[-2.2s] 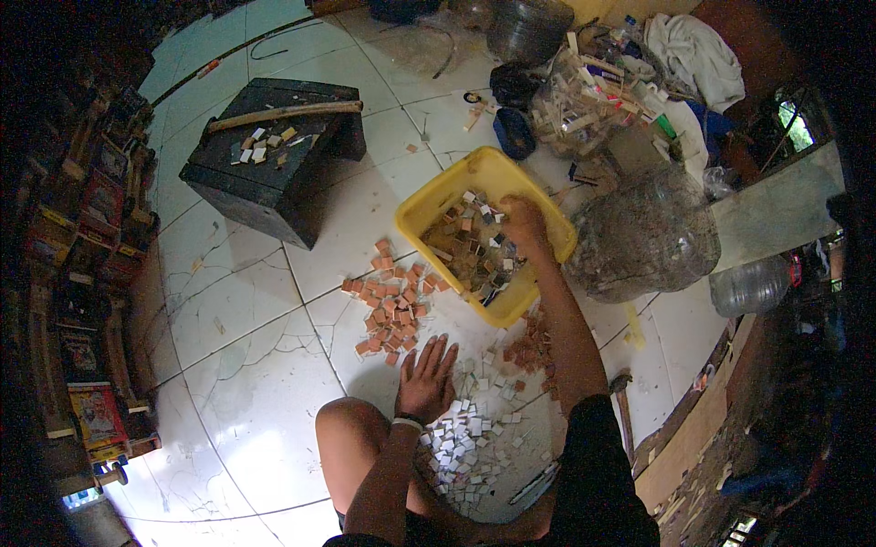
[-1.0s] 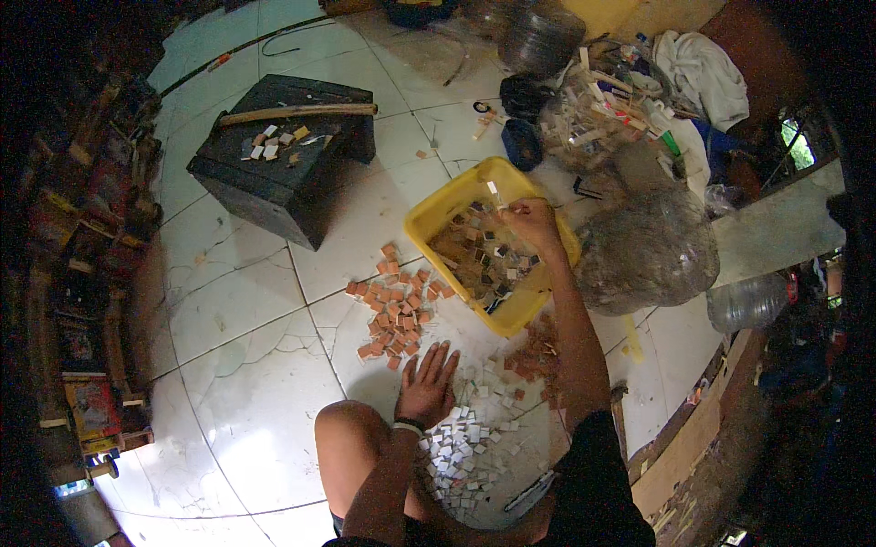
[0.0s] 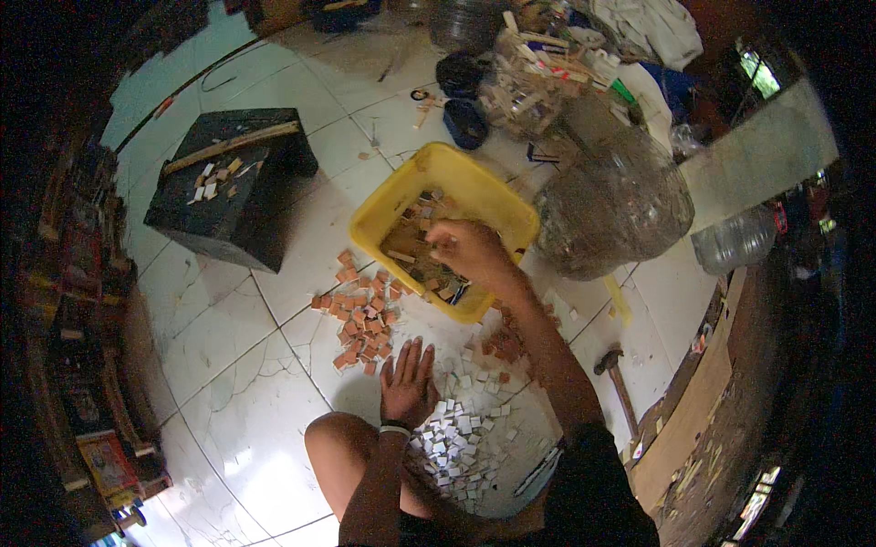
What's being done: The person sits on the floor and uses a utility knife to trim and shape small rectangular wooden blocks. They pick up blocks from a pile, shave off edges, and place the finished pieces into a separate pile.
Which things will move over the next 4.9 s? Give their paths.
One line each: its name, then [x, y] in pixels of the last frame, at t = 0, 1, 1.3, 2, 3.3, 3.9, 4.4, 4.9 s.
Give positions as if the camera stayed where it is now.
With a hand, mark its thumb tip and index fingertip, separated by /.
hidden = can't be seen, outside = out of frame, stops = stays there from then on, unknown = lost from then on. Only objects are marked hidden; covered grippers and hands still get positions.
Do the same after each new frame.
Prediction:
handful of white square blocks: hidden hidden hidden hidden [459, 234] [478, 267] [507, 319] hidden
left hand: [426, 381]/[429, 346] [422, 383]/[424, 348] [422, 384]/[425, 348] [425, 383]/[428, 347] [426, 386]/[428, 347] [427, 383]/[429, 346] [426, 379]/[428, 342] [422, 362]/[429, 330]
right hand: [430, 253]/[433, 242] [433, 231]/[437, 219] [423, 237]/[427, 229] [473, 215]/[465, 204] [447, 249]/[457, 256] [462, 271]/[457, 256] [516, 328]/[519, 296] [530, 465]/[535, 457]

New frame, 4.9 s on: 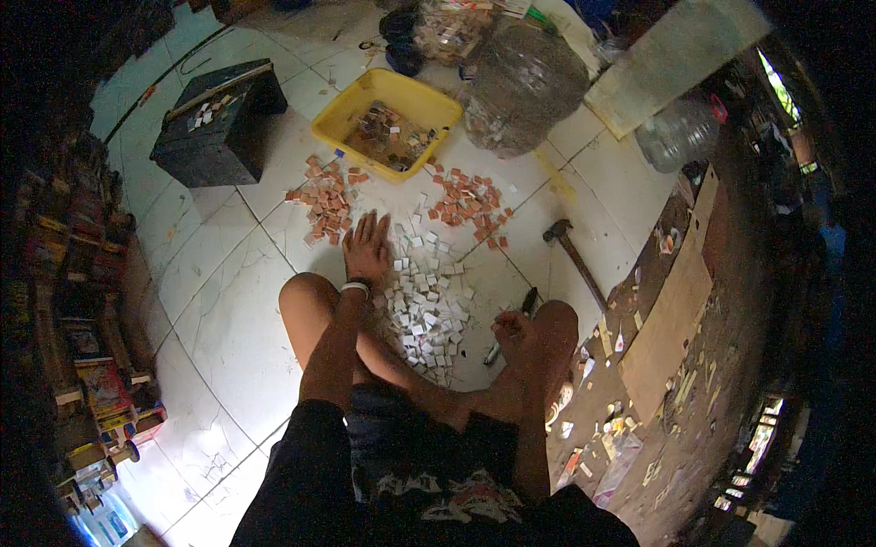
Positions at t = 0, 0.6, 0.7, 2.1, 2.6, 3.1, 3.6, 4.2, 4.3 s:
left hand: [384, 246]/[386, 214] [377, 266]/[380, 257] [377, 264]/[377, 258] [364, 286]/[371, 274] [375, 313]/[363, 287] [400, 349]/[399, 301] [396, 344]/[399, 298] [409, 307]/[420, 281] [412, 303]/[423, 277]
right hand: [493, 326]/[497, 318] [476, 335]/[478, 326] [475, 336]/[477, 327] [487, 309]/[494, 292] [477, 288]/[488, 271] [420, 339]/[422, 304] [419, 365]/[417, 306] [425, 338]/[423, 311] [427, 333]/[429, 311]

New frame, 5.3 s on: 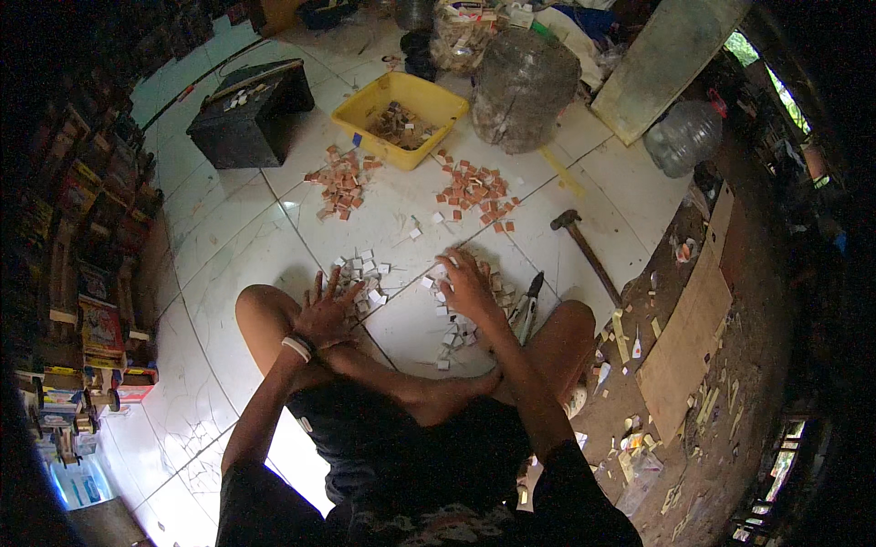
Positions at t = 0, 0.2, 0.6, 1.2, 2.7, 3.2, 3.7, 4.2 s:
heap of white square blocks: [468, 312] [471, 303] [471, 303] [471, 303] [463, 302] [478, 301] [477, 294] [470, 301]
heap of white square blocks: [360, 282] [369, 278] [364, 277] [357, 279] [341, 274] stops
left hand: [351, 330]/[365, 284] [352, 311]/[370, 273] [344, 303]/[340, 250] [324, 309]/[321, 263] [416, 291]/[422, 276] [391, 306]/[397, 286] [375, 316]/[382, 289] [455, 341]/[453, 267]
right hand: [442, 283]/[441, 256] [433, 258]/[438, 231] [421, 257]/[424, 232] [392, 285]/[395, 255] [483, 297]/[479, 275] [433, 303]/[430, 278] [429, 348]/[417, 325] [486, 293]/[485, 273]

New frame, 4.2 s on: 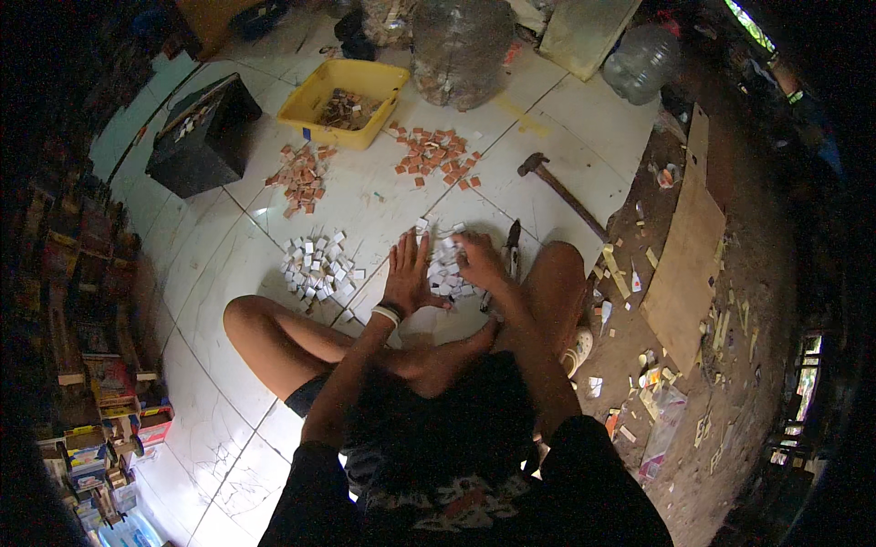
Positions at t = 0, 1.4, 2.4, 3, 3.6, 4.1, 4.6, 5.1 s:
heap of white square blocks: [322, 267] [319, 262] [309, 262] [309, 262] [310, 257] [305, 250] [299, 259] [299, 259]
left hand: [446, 307]/[427, 234] [317, 295]/[301, 241] [282, 288]/[281, 270] [289, 280]/[282, 263] [309, 281]/[306, 262] [317, 287]/[320, 269] [389, 286]/[389, 266] [397, 273]/[392, 266]
right hand: [466, 253]/[461, 233] [325, 297]/[319, 249] [430, 308]/[401, 295] [521, 361]/[439, 269] [347, 288]/[344, 263] [383, 297]/[380, 278] [497, 258]/[517, 237] [493, 271]/[525, 255]

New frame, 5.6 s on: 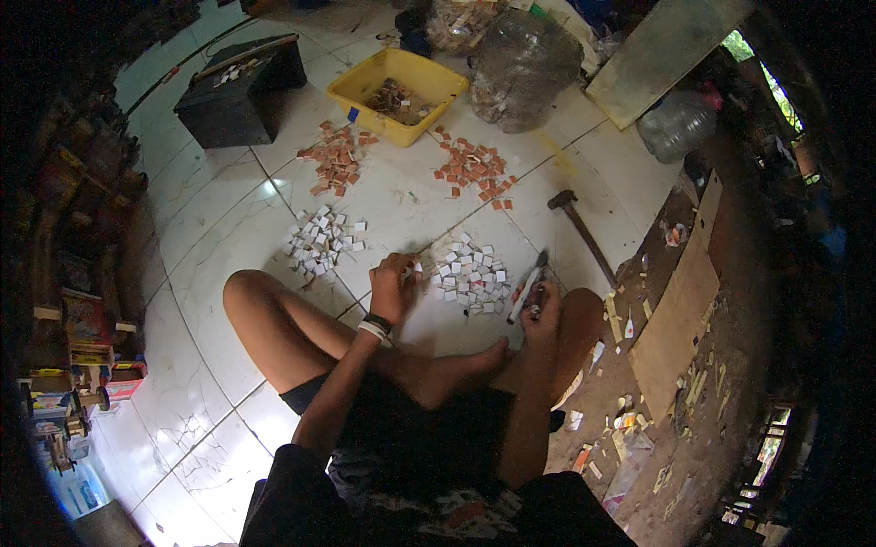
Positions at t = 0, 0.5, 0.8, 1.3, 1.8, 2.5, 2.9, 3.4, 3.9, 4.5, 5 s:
pliers with white handles: [530, 284] [456, 296] [433, 311] [437, 314] [439, 314] [431, 324] [426, 327] [430, 310] [430, 307] [443, 317] [439, 320]
small white square block with pin: [416, 267] [397, 265] [398, 270] [407, 276] [410, 275] [399, 289] [391, 291] [393, 284] [389, 278] [385, 276] [391, 284]
left hand: [416, 275]/[415, 261] [396, 273]/[393, 258] [398, 281]/[393, 264] [407, 285]/[404, 270] [409, 286]/[408, 271] [403, 286]/[400, 277] [396, 290]/[390, 281] [386, 285]/[394, 269] [383, 281]/[392, 266] [385, 272]/[389, 259] [392, 279]/[396, 269]
right hand: [539, 284]/[528, 282] [443, 328]/[450, 306] [432, 347]/[444, 308] [434, 349]/[447, 309] [431, 349]/[450, 305] [410, 374]/[422, 325] [408, 376]/[419, 327] [430, 361]/[437, 303] [437, 360]/[431, 303] [445, 360]/[445, 313] [443, 361]/[443, 314]

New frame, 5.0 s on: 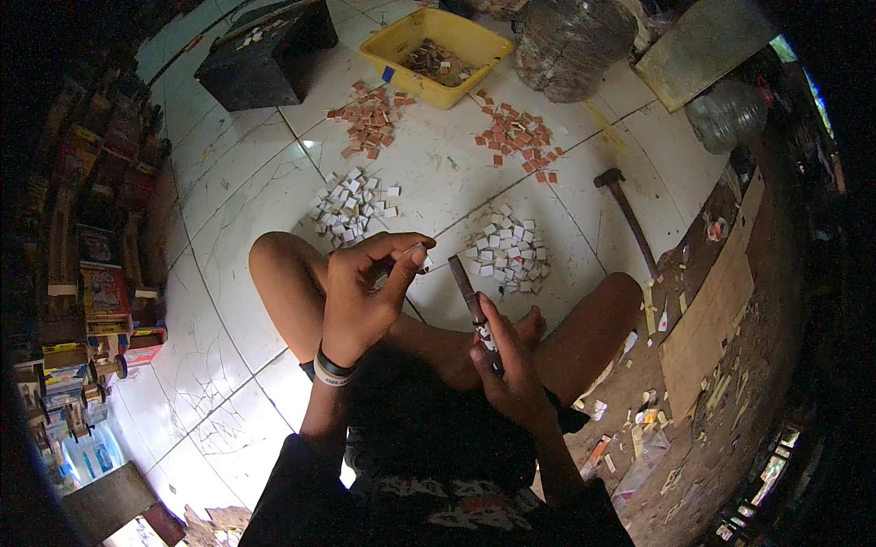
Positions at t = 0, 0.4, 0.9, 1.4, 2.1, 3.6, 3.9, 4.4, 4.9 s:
pliers with white handles: [475, 309] [480, 311] [478, 339] [481, 329] [486, 327] [523, 339] [521, 339] [511, 333] [512, 328]
small white square block with pin: [423, 260] [424, 255] [434, 271] [438, 256] [456, 273] hidden hidden hidden hidden
small white square block with pin: hidden hidden hidden hidden hidden hidden [464, 241] [474, 249] [480, 258]
left hand: [424, 254]/[429, 243] [448, 264]/[447, 229] [456, 293]/[461, 259] [431, 263]/[440, 246] [457, 282]/[463, 266] [473, 257]/[471, 242] [469, 255]/[459, 241] [478, 254]/[479, 240] [488, 267]/[491, 250]
right hand: [474, 346]/[477, 294] [476, 347]/[481, 295] [469, 398]/[463, 339] [469, 384]/[479, 325] [473, 382]/[472, 332] [507, 361]/[534, 327] [502, 362]/[532, 322] [492, 356]/[521, 318] [496, 353]/[517, 324]

